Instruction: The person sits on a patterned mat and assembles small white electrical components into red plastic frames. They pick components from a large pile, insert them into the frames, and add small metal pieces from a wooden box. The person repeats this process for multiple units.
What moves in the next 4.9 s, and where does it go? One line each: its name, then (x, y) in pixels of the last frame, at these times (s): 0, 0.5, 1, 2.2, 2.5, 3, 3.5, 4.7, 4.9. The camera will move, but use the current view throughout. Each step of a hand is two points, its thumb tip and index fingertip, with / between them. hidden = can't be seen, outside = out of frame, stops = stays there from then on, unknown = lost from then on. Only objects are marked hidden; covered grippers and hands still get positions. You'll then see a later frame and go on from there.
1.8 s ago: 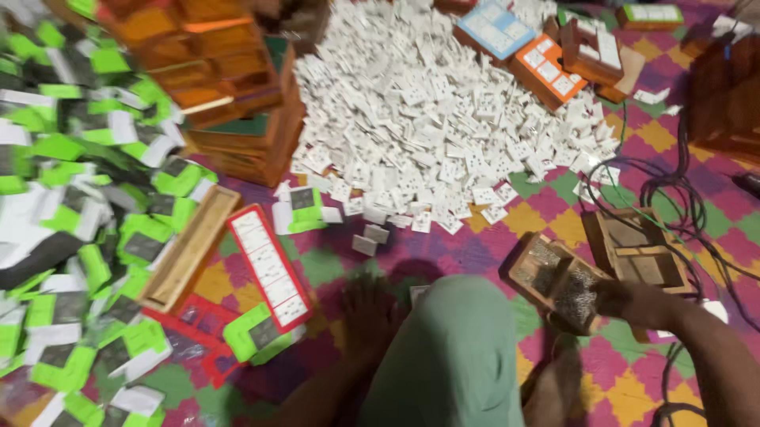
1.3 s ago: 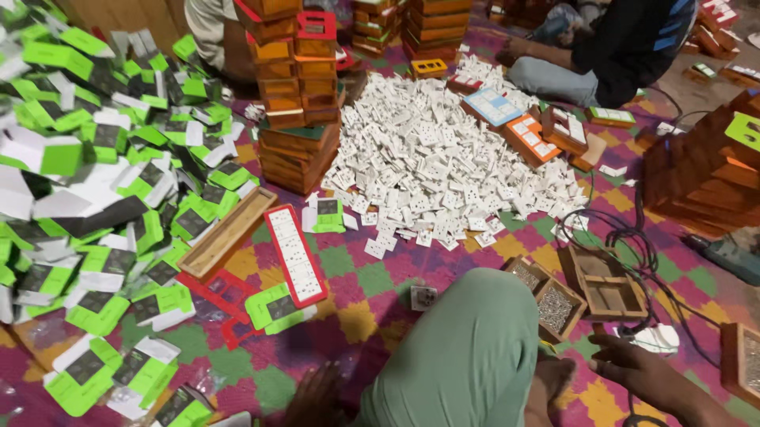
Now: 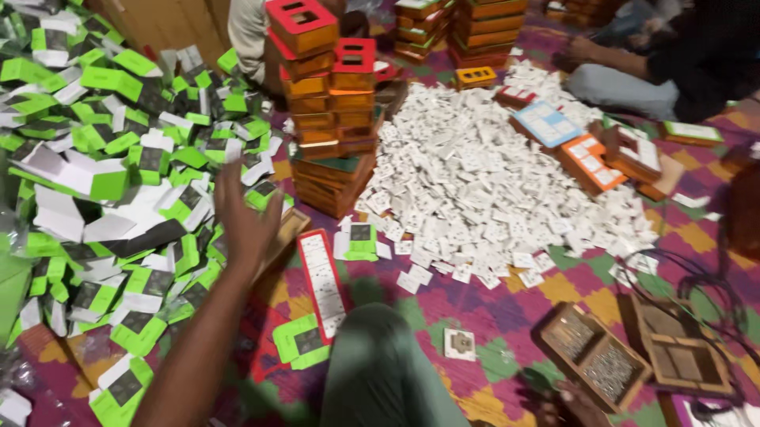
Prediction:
small red plastic frame: (302, 15) (313, 14) (412, 99) (520, 356) (506, 340) (484, 332) (488, 310) (514, 324) (523, 312)
small wooden switch box: (304, 39) (312, 38) (446, 101) (495, 355) (502, 354) (498, 327) (493, 300) (523, 316) (518, 318)
white socket with metal terminals: (460, 344) (460, 344) (460, 344) (475, 325) (480, 289) (488, 227) stops
left hand: (281, 191)/(242, 159) (327, 53)/outside (422, 156)/(389, 44) (466, 322)/(467, 303) (496, 321)/(487, 277) (475, 340)/(490, 308) (489, 331)/(475, 280) (524, 356)/(507, 311) (531, 343)/(506, 302)

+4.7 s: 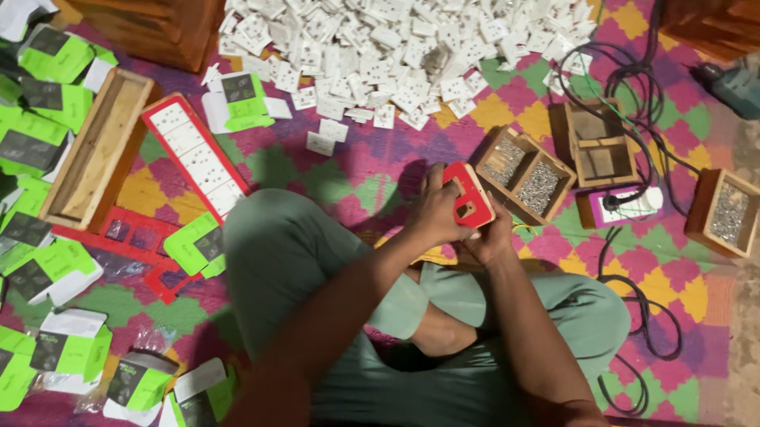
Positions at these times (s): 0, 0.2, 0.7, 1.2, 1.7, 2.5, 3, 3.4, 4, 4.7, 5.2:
small red plastic frame: (468, 196) (480, 180) (483, 192) (493, 238) (511, 243) (486, 218) (477, 214) (482, 214) (458, 211) (465, 208) (538, 220)
small wooden switch box: (481, 190) (474, 196) (458, 213) (442, 228) stops
white five-pin socket: hidden hidden hidden hidden hidden hidden (483, 198) (475, 203) (448, 207) (455, 202) (532, 209)
left hand: (479, 233)/(463, 183) (488, 220)/(464, 175) (492, 236)/(468, 186) (504, 286)/(486, 235) (516, 271)/(505, 227) (356, 150)/(357, 143) (479, 196)/(483, 182) (483, 202)/(487, 179) (443, 204)/(435, 189) (448, 197)/(449, 189) (495, 194)/(491, 196)
right hand: (490, 193)/(468, 189) (481, 192)/(462, 183) (509, 191)/(492, 185) (513, 231)/(494, 229) (528, 237)/(511, 225) (520, 219)/(500, 204) (507, 213)/(484, 199) (502, 212)/(486, 209) (510, 207)/(482, 199) (490, 212)/(470, 207) (543, 221)/(555, 214)

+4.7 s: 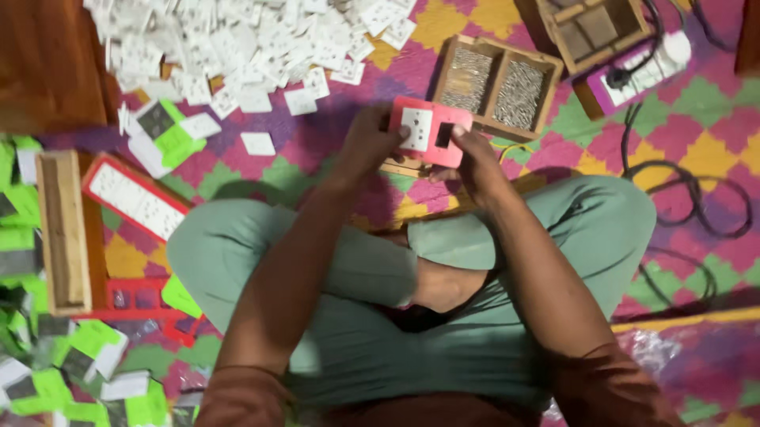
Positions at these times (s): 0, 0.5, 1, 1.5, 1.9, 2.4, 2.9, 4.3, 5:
small red plastic frame: (430, 132) (520, 113) (655, 77) (619, 76) (502, 114) (494, 137) (522, 150) (564, 146) (570, 143)
two-compartment wooden screw box: (496, 88) (496, 88) (553, 101) (553, 122) (553, 122) (553, 122) (553, 122) (555, 135) (530, 147)
white five-pin socket: (416, 129) (508, 103) (656, 64) (616, 64) (492, 111) (490, 139) (518, 154) (550, 148) (558, 145)
left hand: (406, 127)/(407, 116) (455, 104)/(457, 106) (532, 169)/(535, 142) (496, 153)/(499, 140) (400, 90)/(404, 68) (394, 65)/(396, 52) (490, 97)/(472, 100) (472, 108)/(474, 116) (473, 105)/(471, 123)
right hand: (456, 127)/(437, 127) (526, 112)/(540, 97) (679, 72)/(676, 73) (636, 70)/(639, 70) (496, 109)/(507, 93) (494, 140)/(492, 104) (520, 153)/(513, 117) (562, 138)/(561, 125) (564, 135)/(569, 119)

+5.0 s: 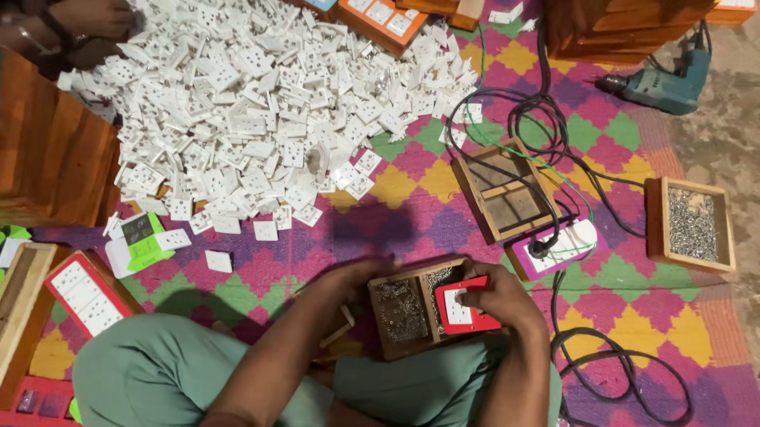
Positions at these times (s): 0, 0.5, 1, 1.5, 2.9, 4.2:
small red plastic frame: (467, 306) (459, 287) (458, 293) (454, 293) (446, 284) (431, 276)
two-compartment wooden screw box: (422, 307) (410, 281) (407, 286) (404, 279) (388, 274) (385, 266)
white five-pin socket: (457, 306) (449, 286) (447, 293) (444, 293) (434, 281) (420, 271)
left hand: (397, 262)/(401, 275) (397, 239)/(400, 249) (405, 260)/(399, 253) (396, 259)/(403, 248) (356, 265)/(347, 240) (363, 287)/(371, 270)
right hand: (461, 298)/(466, 284) (454, 282)/(459, 272) (451, 286)/(457, 275) (450, 288)/(456, 280) (442, 277)/(448, 269) (429, 272)/(438, 266)

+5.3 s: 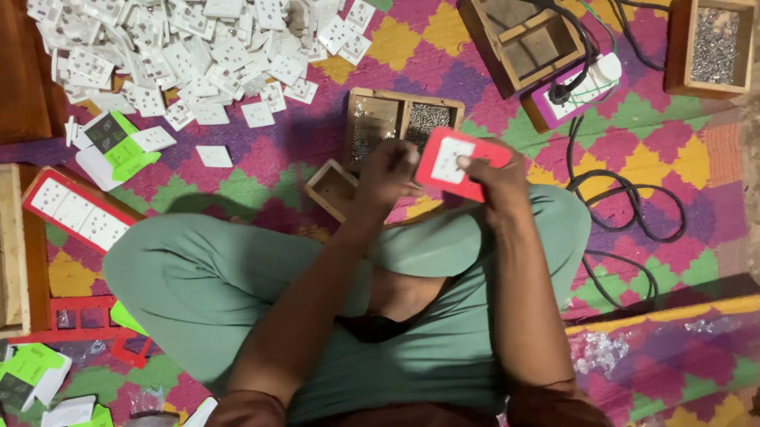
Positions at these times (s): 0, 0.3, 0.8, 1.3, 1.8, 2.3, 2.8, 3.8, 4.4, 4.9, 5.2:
small red plastic frame: (462, 165) (494, 129) (482, 137) (484, 135) (479, 141) (472, 146) (459, 150) (450, 152) (448, 156) (443, 157) (435, 152)
white five-pin socket: (452, 160) (487, 122) (472, 131) (472, 130) (468, 136) (462, 141) (447, 144) (433, 149) (432, 155) stops
left hand: (416, 163)/(415, 156) (423, 153)/(431, 140) (427, 136)/(431, 132) (419, 132)/(424, 131) (538, 280)/(539, 279) (385, 180)/(390, 163) (378, 167)/(389, 173) (428, 134)/(426, 127) (433, 140)/(430, 131) (434, 142)/(427, 121) (435, 137)/(432, 124)
right hand: (462, 161)/(468, 147) (495, 128)/(503, 116) (479, 133)/(489, 125) (477, 132)/(489, 126) (472, 136)/(483, 127) (465, 141)/(476, 133) (454, 148)/(463, 139) (439, 150)/(449, 144) (435, 156)/(443, 142) (438, 156)/(448, 151) (434, 177)/(459, 116)

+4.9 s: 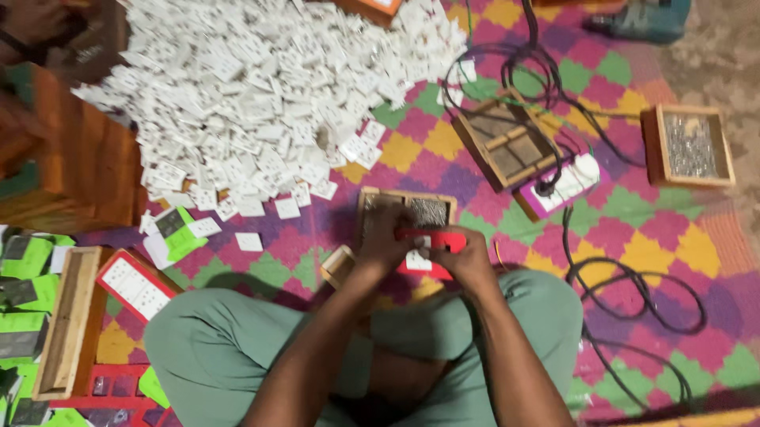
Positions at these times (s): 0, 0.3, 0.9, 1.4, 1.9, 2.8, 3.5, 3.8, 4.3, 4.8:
small red plastic frame: (429, 253) (421, 249) (465, 228) (457, 226) (454, 224) (449, 222) (424, 224) (422, 226) (445, 224) (446, 226)
white five-pin socket: (418, 254) (415, 250) (468, 220) (460, 219) (457, 220) (453, 222) (425, 217) (420, 218) (441, 215) (442, 216)
left hand: (420, 240)/(413, 224) (422, 237)/(418, 226) (421, 248)/(422, 245) (423, 232)/(425, 232) (438, 232)/(441, 230) (440, 234)/(440, 233) (417, 223)/(409, 214) (418, 224)/(406, 212) (393, 242)/(397, 238) (401, 232)/(404, 230)
right hand: (424, 252)/(432, 248) (421, 271)/(435, 220) (456, 227)/(479, 201) (457, 225)/(474, 211) (452, 227)/(471, 211) (449, 232)/(469, 218) (416, 254)/(439, 212) (412, 254)/(434, 215) (448, 227)/(445, 216) (468, 223)/(439, 212)

